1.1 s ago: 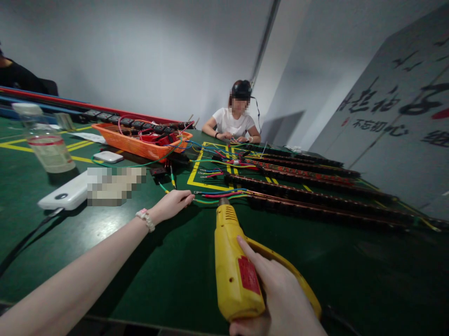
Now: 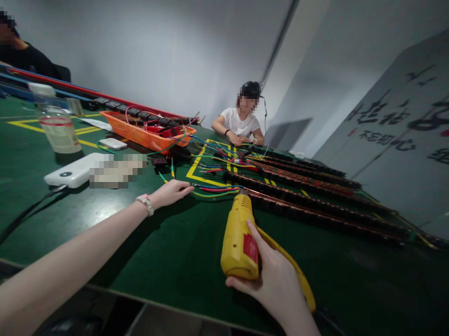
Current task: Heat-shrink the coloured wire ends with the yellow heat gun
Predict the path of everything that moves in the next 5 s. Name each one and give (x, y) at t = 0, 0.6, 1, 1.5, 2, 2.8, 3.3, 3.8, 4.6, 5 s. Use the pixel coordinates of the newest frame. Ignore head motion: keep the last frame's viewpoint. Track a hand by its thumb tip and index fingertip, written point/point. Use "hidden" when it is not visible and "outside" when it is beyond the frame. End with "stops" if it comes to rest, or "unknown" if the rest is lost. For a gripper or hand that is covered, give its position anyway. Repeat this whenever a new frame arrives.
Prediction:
yellow heat gun: (241, 239) (220, 247) (193, 252) (197, 252) (229, 250) (243, 239) (226, 241) (196, 247) (205, 251) (231, 244)
right hand: (232, 279)/(251, 222) (206, 300)/(230, 225) (173, 324)/(202, 226) (183, 322)/(200, 225) (222, 312)/(234, 228) (232, 272)/(252, 222) (215, 279)/(238, 222) (181, 301)/(206, 224) (197, 317)/(212, 227) (222, 292)/(239, 226)

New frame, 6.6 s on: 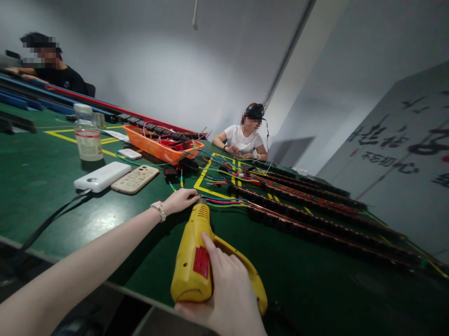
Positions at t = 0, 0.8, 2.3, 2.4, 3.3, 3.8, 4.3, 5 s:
yellow heat gun: (194, 256) (225, 256) (193, 252) (193, 251) (197, 252) (218, 256) (245, 251) (244, 251)
right hand: (180, 310)/(207, 233) (217, 314)/(232, 236) (174, 310)/(203, 231) (177, 313)/(204, 231) (217, 240)/(215, 232) (233, 245)/(231, 241) (259, 245)/(258, 246) (254, 240)/(254, 243)

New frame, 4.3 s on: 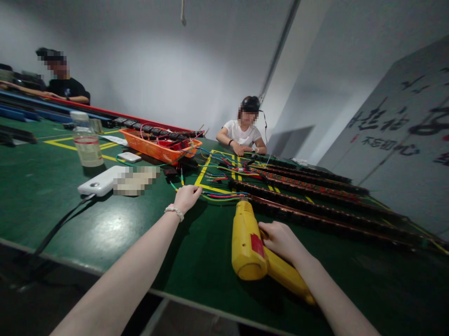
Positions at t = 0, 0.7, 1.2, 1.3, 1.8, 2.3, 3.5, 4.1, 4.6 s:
yellow heat gun: (249, 243) (248, 242) (221, 242) (215, 242) (207, 242) (213, 247) (251, 243) (220, 248) (205, 249)
right hand: (262, 236)/(261, 237) (258, 232)/(258, 234) (233, 230)/(233, 229) (228, 229)/(227, 227) (222, 230)/(222, 227) (227, 235)/(228, 231) (264, 234)/(263, 236) (234, 235)/(232, 234) (221, 237)/(223, 232)

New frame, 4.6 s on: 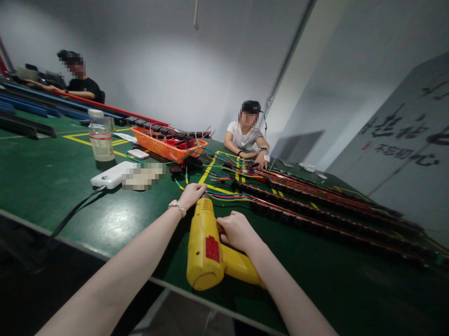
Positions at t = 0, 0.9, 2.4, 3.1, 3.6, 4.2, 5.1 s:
yellow heat gun: (206, 245) (241, 244) (211, 244) (203, 240) (227, 246) (249, 241) (224, 246)
right hand: (221, 235)/(223, 230) (256, 236)/(255, 238) (226, 233)/(227, 231) (220, 231)/(222, 228) (241, 236)/(243, 236) (267, 235)/(266, 238) (240, 235)/(238, 234)

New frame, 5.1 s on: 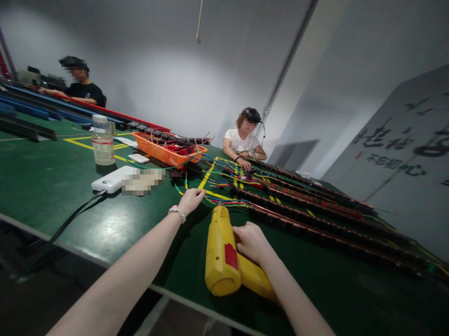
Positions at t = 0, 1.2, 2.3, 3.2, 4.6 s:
yellow heat gun: (223, 253) (200, 246) (240, 244) (232, 252) (203, 245)
right hand: (239, 242)/(237, 241) (219, 238)/(219, 234) (256, 240)/(257, 240) (245, 242)/(244, 243) (219, 238)/(220, 234)

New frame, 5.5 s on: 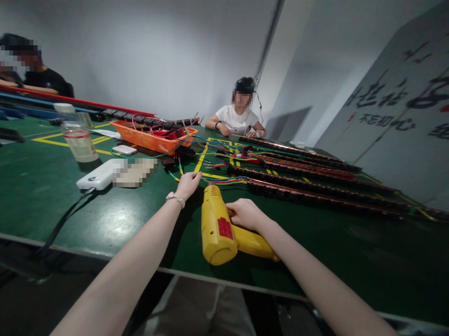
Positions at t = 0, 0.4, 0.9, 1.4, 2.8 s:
yellow heat gun: (219, 227) (231, 226) (247, 218) (247, 219) (221, 228)
right hand: (232, 217)/(230, 216) (241, 217)/(240, 217) (261, 211)/(260, 211) (258, 212)/(253, 185) (232, 214)/(221, 188)

